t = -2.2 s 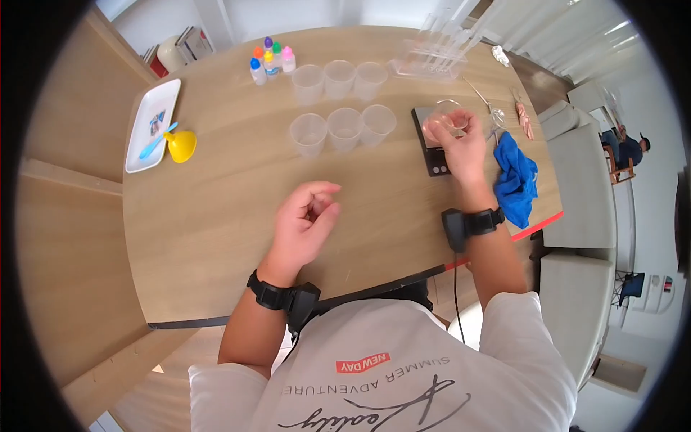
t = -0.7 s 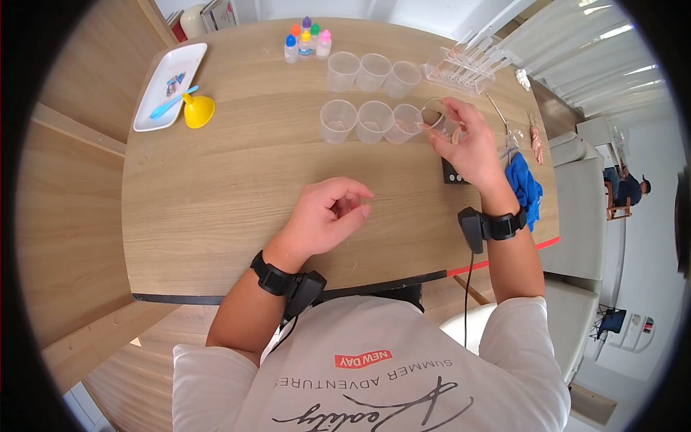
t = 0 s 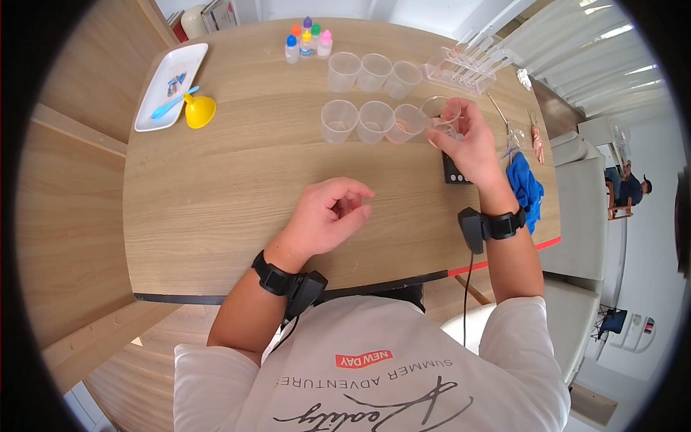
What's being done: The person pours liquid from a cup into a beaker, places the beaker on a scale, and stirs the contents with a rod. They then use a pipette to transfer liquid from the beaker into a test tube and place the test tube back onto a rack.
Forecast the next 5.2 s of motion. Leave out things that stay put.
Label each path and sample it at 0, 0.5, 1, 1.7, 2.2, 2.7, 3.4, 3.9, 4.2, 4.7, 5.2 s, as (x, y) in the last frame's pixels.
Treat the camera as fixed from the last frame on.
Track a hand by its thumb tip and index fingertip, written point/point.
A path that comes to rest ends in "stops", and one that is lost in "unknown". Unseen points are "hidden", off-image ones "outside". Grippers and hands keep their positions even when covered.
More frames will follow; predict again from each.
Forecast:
clear glass beaker: (442, 121) (423, 108) (411, 110) (407, 110) (409, 107) (413, 94) (370, 112) (367, 108) (367, 106) (358, 110) (350, 112)
right hand: (429, 133)/(445, 104) (416, 126)/(434, 89) (403, 129)/(410, 90) (400, 127)/(403, 88) (401, 122)/(414, 85) (400, 108)/(414, 76) (366, 129)/(363, 86) (367, 125)/(358, 85) (369, 121)/(355, 81) (367, 121)/(343, 87) (368, 112)/(328, 94)

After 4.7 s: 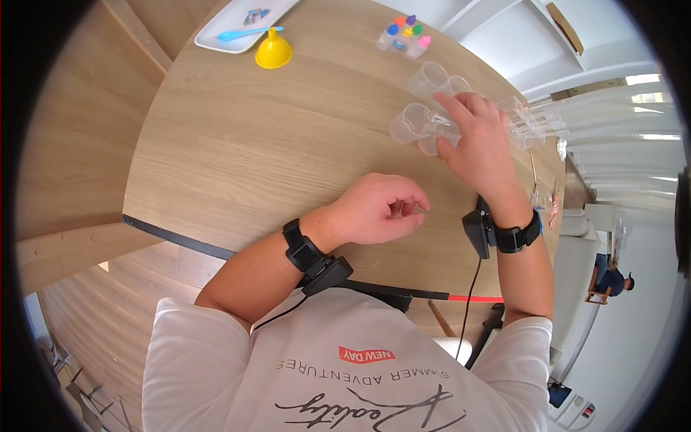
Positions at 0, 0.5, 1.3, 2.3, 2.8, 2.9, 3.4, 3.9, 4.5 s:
clear glass beaker: (444, 124) (438, 123) (432, 120) (432, 121) (432, 122) (432, 122) (435, 123) (432, 116) (432, 115)
right hand: (446, 138)/(440, 98) (452, 131)/(428, 98) (444, 133)/(419, 98) (447, 131)/(421, 98) (449, 135)/(420, 102) (450, 135)/(420, 103) (455, 131)/(426, 101) (447, 124)/(423, 97) (450, 123)/(425, 96)

